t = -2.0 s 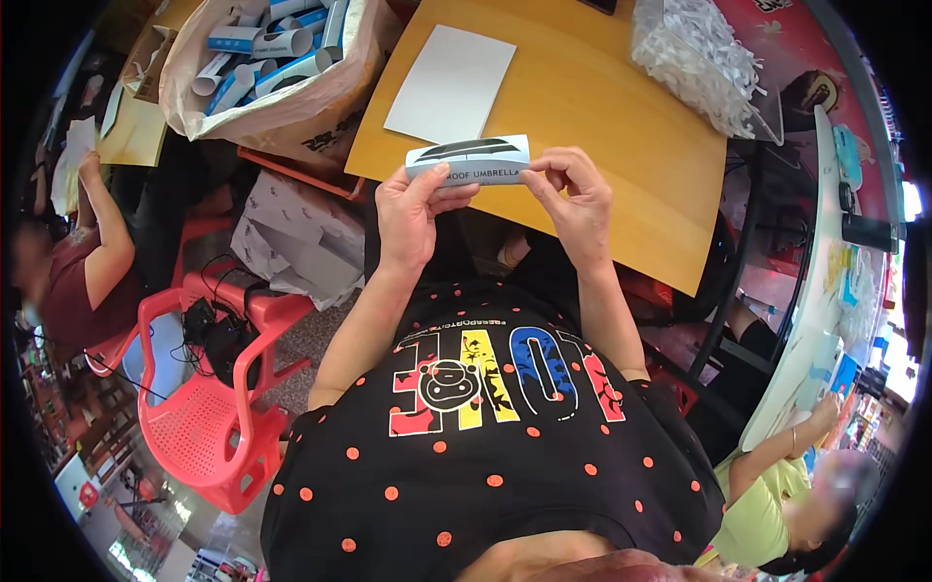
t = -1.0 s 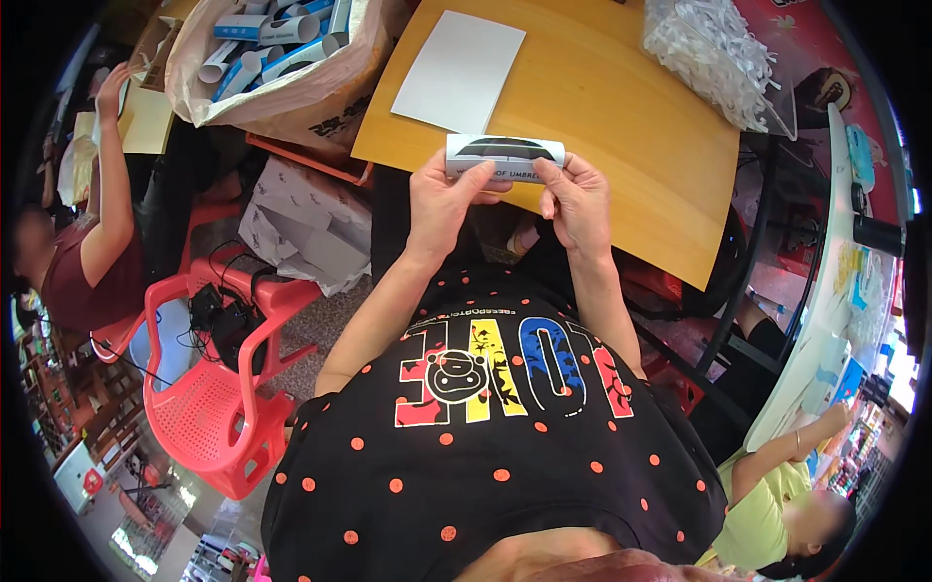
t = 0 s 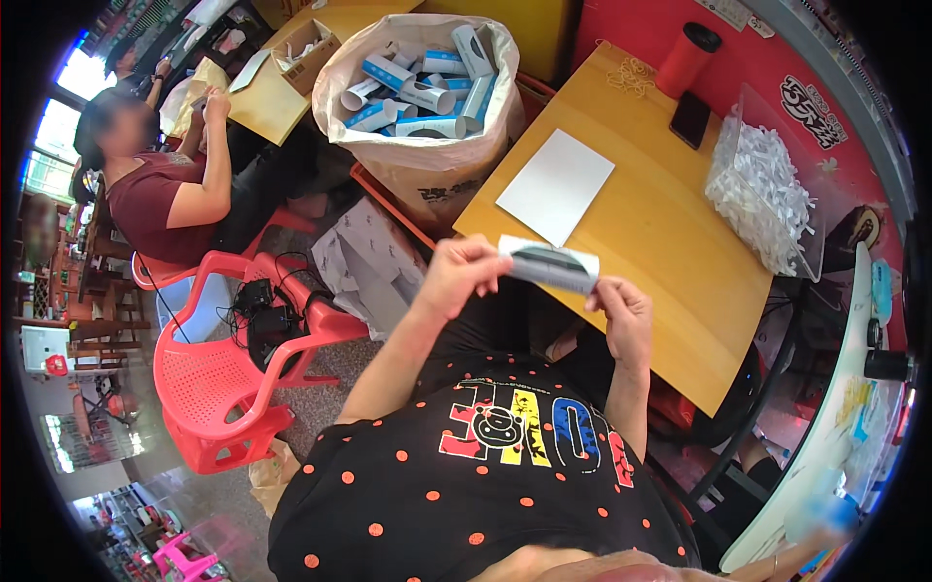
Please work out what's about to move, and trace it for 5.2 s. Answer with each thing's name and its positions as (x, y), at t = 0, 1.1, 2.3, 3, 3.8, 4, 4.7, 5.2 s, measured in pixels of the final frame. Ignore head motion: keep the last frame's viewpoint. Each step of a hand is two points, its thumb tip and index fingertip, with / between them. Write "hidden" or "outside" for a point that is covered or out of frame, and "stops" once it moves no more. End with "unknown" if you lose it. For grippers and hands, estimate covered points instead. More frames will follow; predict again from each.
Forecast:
printed paper umbrella sleeve: (549, 265) (410, 102) stops
printed paper umbrella sleeve: (555, 186) (564, 174) (581, 283) (574, 284) (564, 278) (564, 280) (564, 282) (552, 276)
left hand: (507, 263)/(504, 269) (504, 254)/(521, 262) (511, 271)/(521, 261) (532, 286)/(559, 281) (541, 287)/(551, 282) (540, 283)/(552, 279) (539, 284)/(554, 283) (524, 276)/(539, 274)
right hand: (604, 284)/(593, 287) (584, 218)/(584, 211) (622, 291)/(625, 285) (613, 295)/(617, 296) (609, 286)/(609, 278) (609, 285)/(610, 277) (608, 287)/(606, 279) (592, 289)/(589, 281)

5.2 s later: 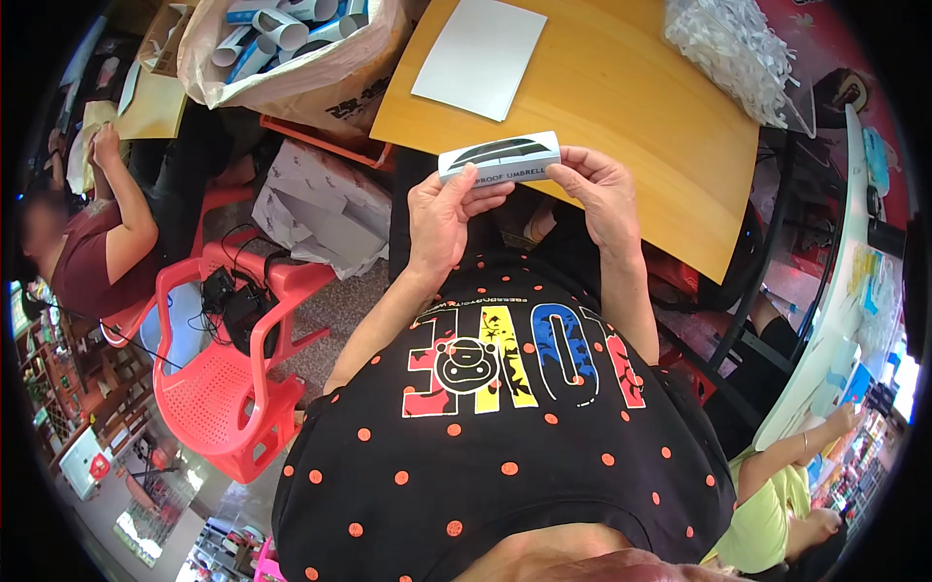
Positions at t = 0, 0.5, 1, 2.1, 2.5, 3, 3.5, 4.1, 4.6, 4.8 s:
printed paper umbrella sleeve: (499, 159) (510, 160) (497, 152) (491, 130) (487, 135) (484, 134) (481, 137) stops
left hand: (466, 167)/(484, 160) (479, 168)/(499, 163) (461, 161)/(486, 156) (459, 146)/(477, 135) (472, 160)/(480, 148) (479, 161)/(486, 149) (478, 166)/(479, 152) (477, 174)/(478, 157) stops
right hand: (554, 163)/(547, 153) (558, 161)/(552, 157) (679, 194)/(698, 176) (557, 142)/(564, 132) (544, 155)/(547, 148) (540, 150)/(540, 143) (542, 151)/(551, 147) (543, 156)/(544, 157) (546, 152)/(548, 158) (548, 144)/(547, 142)

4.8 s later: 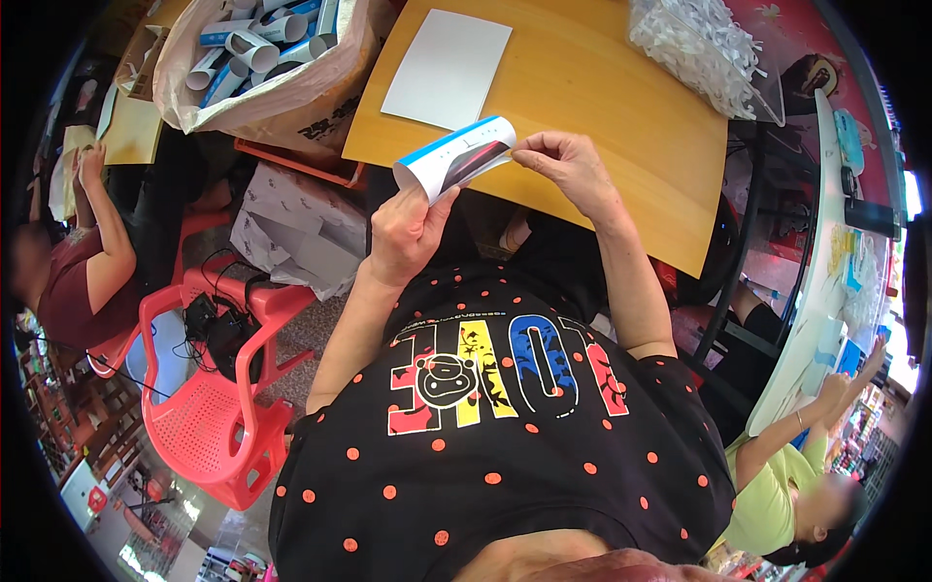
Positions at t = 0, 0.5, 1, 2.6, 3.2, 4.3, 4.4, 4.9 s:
right hand: (517, 154)/(516, 152) (506, 167)/(506, 168) (503, 161)/(509, 163) (509, 155)/(507, 155) (503, 159)/(507, 165) (503, 164)/(505, 166) stops

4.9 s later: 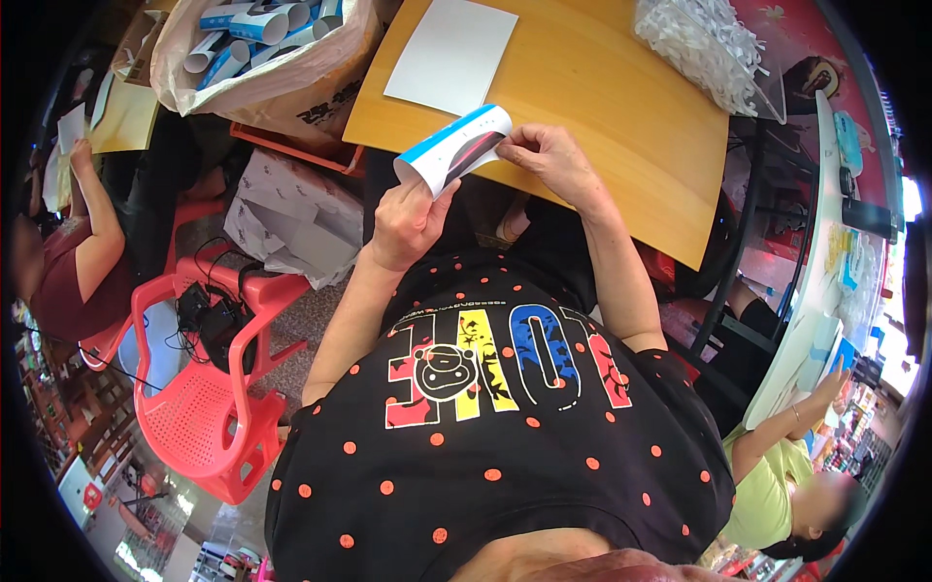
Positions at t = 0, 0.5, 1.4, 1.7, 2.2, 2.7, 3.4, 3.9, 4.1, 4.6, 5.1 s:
printed paper umbrella sleeve: (453, 148) (457, 152) (456, 149) (457, 151) (460, 147) (470, 146) (461, 129) (486, 128) (478, 133) (482, 137) (485, 137)
white adhesive backing strip: hidden hidden hidden hidden (500, 153) (457, 208) hidden hidden hidden hidden hidden
left hand: (451, 182)/(446, 171) (453, 185)/(448, 171) (453, 185)/(447, 169) (454, 188)/(448, 172) (454, 180)/(448, 167) (467, 189)/(460, 164) (417, 136)/(440, 130) (445, 131)/(469, 126) (442, 132)/(464, 128) (465, 144)/(470, 137) (475, 140)/(474, 135)
right hand: (503, 149)/(502, 148) (507, 147)/(508, 153) (508, 151)/(510, 152) (513, 151)/(514, 154) (522, 148)/(522, 149) (468, 232)/(477, 229) (697, 46)/(698, 46) (540, 132)/(549, 135) (536, 126)/(545, 134) (514, 140)/(514, 132) (521, 140)/(520, 140)

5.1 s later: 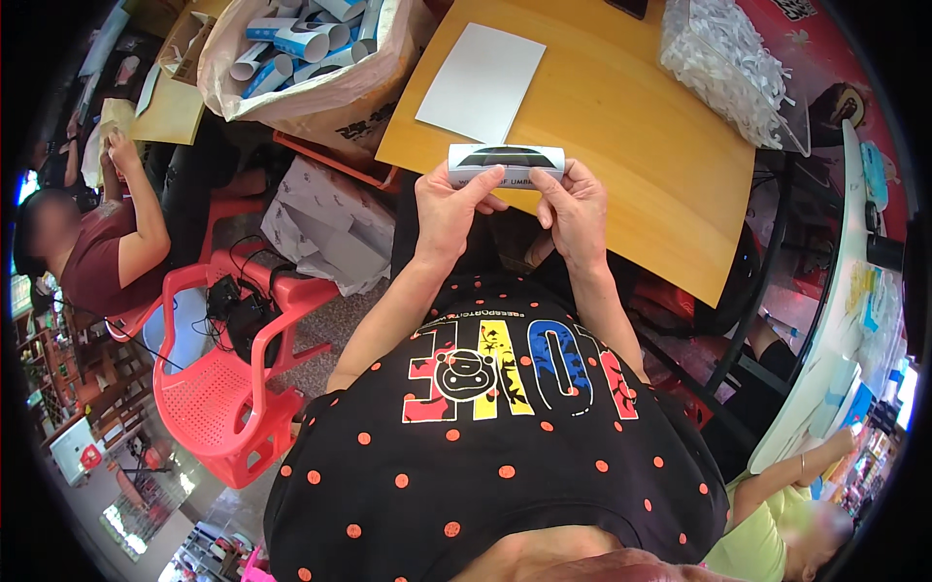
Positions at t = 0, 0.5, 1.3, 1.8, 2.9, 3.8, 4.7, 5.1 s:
printed paper umbrella sleeve: (505, 166) (500, 196) hidden hidden hidden hidden hidden hidden
printed paper umbrella sleeve: (481, 83) (481, 83) (481, 83) (481, 83) (451, 163) (496, 238) (501, 223) (502, 220)
left hand: (496, 169)/(496, 164) (456, 202)/(458, 206) (393, 160)/(377, 145) (434, 237)/(378, 204) (393, 215)/(401, 203) (464, 256)/(488, 249) (463, 241)/(480, 237) (463, 237)/(491, 222)
right hand: (539, 170)/(539, 170) (541, 199)/(547, 207) (560, 203)/(551, 197) (493, 139)/(495, 81) (529, 210)/(519, 190) (554, 220)/(545, 224) (551, 235)/(556, 235) (549, 223)/(560, 229)

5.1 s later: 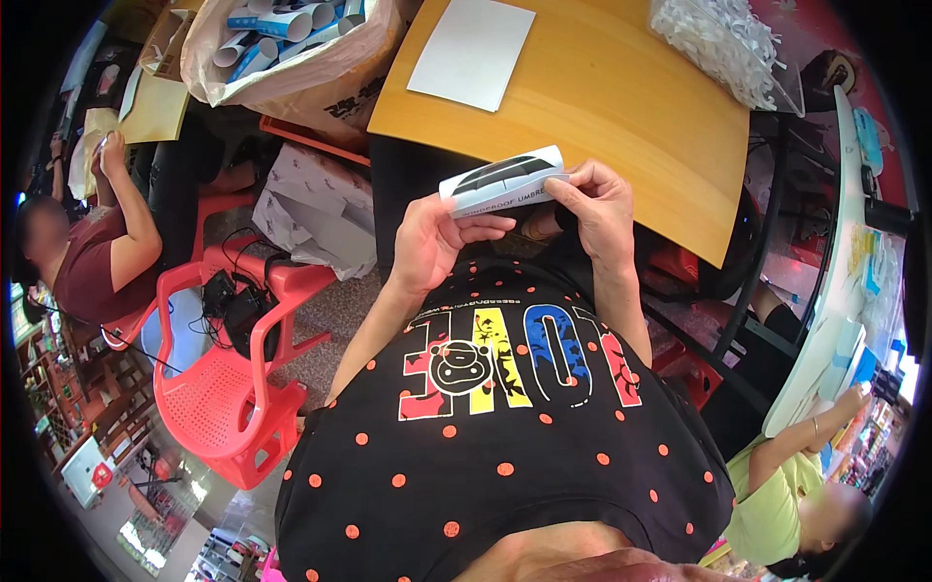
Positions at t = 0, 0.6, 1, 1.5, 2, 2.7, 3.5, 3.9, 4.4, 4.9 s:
printed paper umbrella sleeve: (502, 182) (503, 180) (503, 182) (494, 182) (497, 183) (503, 183) (482, 165) (488, 163) (485, 157) (480, 161)
left hand: (463, 199)/(491, 183) (479, 197)/(495, 191) (474, 192)/(492, 187) (464, 187)/(481, 183) (472, 190)/(487, 185) (486, 197)/(498, 189) (481, 187)/(486, 173) stops
right hand: (552, 182)/(563, 187) (550, 176)/(550, 172) (548, 175)/(548, 172) (538, 177)/(540, 177) (527, 181)/(522, 175) (532, 181)/(526, 175) (543, 183)/(546, 177) (544, 181)/(548, 176) (541, 178)/(542, 169) (542, 180)/(538, 171)

